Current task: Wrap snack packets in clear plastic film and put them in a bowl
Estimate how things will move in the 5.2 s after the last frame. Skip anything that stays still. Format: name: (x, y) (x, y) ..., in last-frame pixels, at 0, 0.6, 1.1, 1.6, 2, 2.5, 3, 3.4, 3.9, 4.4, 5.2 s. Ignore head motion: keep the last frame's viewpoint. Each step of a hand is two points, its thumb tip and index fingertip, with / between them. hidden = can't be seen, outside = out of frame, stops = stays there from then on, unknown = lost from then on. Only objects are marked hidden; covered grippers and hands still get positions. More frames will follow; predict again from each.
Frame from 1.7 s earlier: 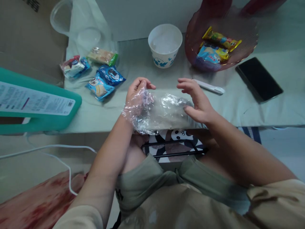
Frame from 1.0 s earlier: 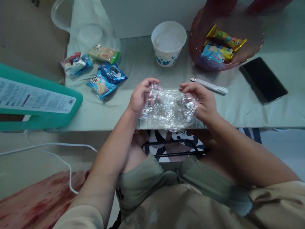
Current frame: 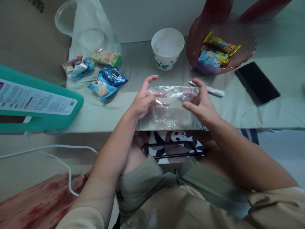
clear plastic film: (173, 107) (177, 94) (173, 98) (180, 92) (155, 74) (171, 43) hidden hidden hidden hidden hidden
white paper cup with blue pattern: (167, 49) (167, 49) (167, 49) (167, 49) (167, 49) (167, 49) (165, 46) (161, 26) (289, 20) outside hidden
left hand: (160, 95)/(156, 80) (165, 94)/(165, 90) (160, 93)/(157, 86) (183, 96)/(179, 86) (159, 75)/(147, 73) (162, 49)/(168, 42) (177, 55)/(169, 57) (162, 50)/(164, 51) (223, 70)/(235, 63) (198, 90)/(204, 91) (191, 90)/(196, 90)
right hand: (183, 100)/(188, 84) (185, 94)/(186, 92) (184, 105)/(185, 99) (181, 99)/(183, 100) (184, 83)/(179, 88) (181, 87)/(177, 90) (182, 86)/(177, 89) (194, 75)/(192, 68) (267, 63)/(264, 65) outside (302, 53)/(304, 42)

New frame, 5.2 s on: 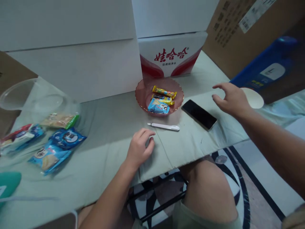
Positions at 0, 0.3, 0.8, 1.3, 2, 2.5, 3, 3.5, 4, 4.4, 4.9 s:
white paper cup with blue pattern: (253, 99) (253, 99) (253, 99) (253, 99) (185, 91) (115, 104) (121, 103) stops
dark blue snack packets: (68, 138) (68, 138) (68, 138) (68, 138) (68, 138) (68, 138) (105, 135) (142, 132) (140, 137) (142, 140) (125, 135)
clear plastic film: hidden hidden hidden hidden hidden hidden hidden (136, 133) (141, 137) (140, 141) (123, 137)
left hand: (150, 138)/(155, 137) (145, 140)/(151, 137) (125, 141)/(126, 144) (136, 140)/(139, 143) (122, 133)/(124, 134) (67, 139)/(62, 150) (58, 139)/(62, 145) (136, 144)/(131, 128) (140, 135)/(133, 128) (136, 148)/(139, 131) (115, 135)/(112, 125)
right hand: (214, 96)/(211, 90) (212, 106)/(209, 99) (81, 133)/(75, 131) (228, 122)/(234, 116) (182, 115)/(189, 120) (89, 136)/(88, 128) (86, 151)/(86, 137) (139, 131)/(135, 137) (144, 147)/(144, 139) (140, 146)/(144, 128) (149, 136)/(148, 134)

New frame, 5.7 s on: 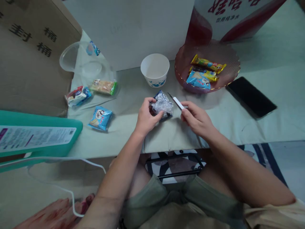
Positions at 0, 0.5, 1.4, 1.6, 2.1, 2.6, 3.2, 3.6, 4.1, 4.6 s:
dark blue snack packets: (162, 106) (166, 106) (156, 105) (152, 104) (147, 104) (165, 116) (167, 120) (171, 112) stops
clear plastic film: (163, 104) (167, 105) (157, 104) (152, 103) (148, 104) (160, 113) (167, 120) (168, 110) (171, 116) (169, 124)
white utility knife: (178, 103) (171, 106) (171, 114) (171, 116) (187, 103) (197, 99) (206, 103) stops
left hand: (163, 112)/(156, 103) (162, 108)/(158, 104) (151, 107)/(147, 104) (146, 106)/(141, 102) (147, 103)/(139, 99) (154, 106)/(151, 110) (154, 116)/(154, 116) (142, 109)/(143, 101) (155, 116)/(156, 116) (144, 112)/(137, 127)
right hand: (180, 109)/(176, 108) (175, 110)/(177, 109) (175, 117)/(176, 113) (176, 121)/(175, 115) (191, 108)/(188, 104) (200, 106)/(197, 98) (190, 118)/(182, 120) (211, 105)/(203, 105) (185, 122)/(182, 123) (181, 131)/(174, 123)

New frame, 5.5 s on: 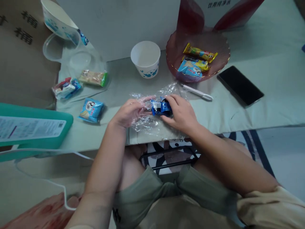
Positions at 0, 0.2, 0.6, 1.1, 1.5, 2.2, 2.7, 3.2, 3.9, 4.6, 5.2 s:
dark blue snack packets: (161, 107) (169, 108) (188, 96) (200, 50) stops
clear plastic film: (152, 112) (150, 112) (155, 103) (156, 104) (149, 99) (152, 102) (154, 106) (151, 104) (156, 104) (164, 117) (167, 126)
left hand: (149, 106)/(147, 111) (144, 100)/(144, 107) (136, 93)/(143, 91) (140, 92)/(143, 94) (129, 96)/(126, 98) (149, 125)/(151, 121) (129, 120)/(128, 119) (115, 97)/(109, 97) (132, 104)/(129, 96) (140, 107)/(136, 89) (144, 104)/(135, 77)
right hand: (163, 115)/(162, 99) (162, 114)/(160, 98) (179, 99)/(182, 82) (183, 85)/(179, 73) (165, 137)/(154, 119) (174, 110)/(171, 111) (184, 99)/(186, 102) (173, 101)/(179, 92) (183, 98)/(183, 93) (185, 120)/(187, 96) (163, 120)/(162, 117)

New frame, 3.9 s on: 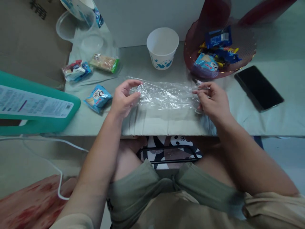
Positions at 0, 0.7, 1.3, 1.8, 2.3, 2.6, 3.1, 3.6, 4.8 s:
clear plastic film: (167, 95) (172, 110) (176, 120) (176, 99) (173, 96) (174, 101) (176, 103) (171, 101) (166, 80)
left hand: (142, 92)/(140, 84) (148, 97)/(147, 78) (156, 92)/(151, 62) (164, 92)/(166, 91) (160, 85)/(159, 84) (166, 99)/(162, 89) (160, 88)/(156, 93) (154, 85)/(153, 89) (167, 91)/(165, 87)
right hand: (196, 92)/(196, 88) (194, 117)/(200, 91) (173, 113)/(171, 109) (180, 91)/(184, 85) (186, 91)/(189, 85) (176, 96)/(179, 97) (182, 87)/(187, 90) (187, 82)/(188, 74) (172, 104)/(168, 91)

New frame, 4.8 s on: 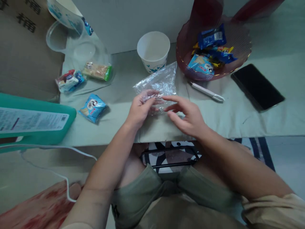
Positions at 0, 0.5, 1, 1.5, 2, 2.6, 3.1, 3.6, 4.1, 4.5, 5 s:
clear plastic film: (159, 87) (166, 101) (165, 108) (167, 95) (164, 102) hidden hidden hidden hidden hidden hidden
white utility knife: (207, 92) (207, 92) (207, 92) (207, 92) (207, 92) (207, 92) (207, 92) (207, 92) (207, 92) (199, 88) (182, 95)
light blue snack packet: (93, 108) (93, 108) (93, 108) (93, 108) (93, 108) (93, 108) (93, 108) (99, 104) (157, 102) (156, 91) (148, 88)
left hand: (161, 99)/(159, 94) (158, 100)/(161, 102) (145, 91)/(148, 103) (166, 107)/(163, 96) (162, 97)/(161, 98) (157, 49)/(155, 45) (166, 37)/(167, 43) (110, 108)/(101, 97) (153, 95)/(161, 94) (159, 94)/(151, 88) (153, 91)/(145, 88)
right hand: (166, 113)/(161, 99) (171, 101)/(173, 101) (184, 97)/(177, 105) (172, 106)/(176, 106) (180, 96)/(180, 94) (175, 93)/(173, 96) (177, 90)/(173, 97) (164, 100)/(165, 105) (159, 102)/(165, 94) (195, 98)/(196, 91) (186, 101)/(184, 101)

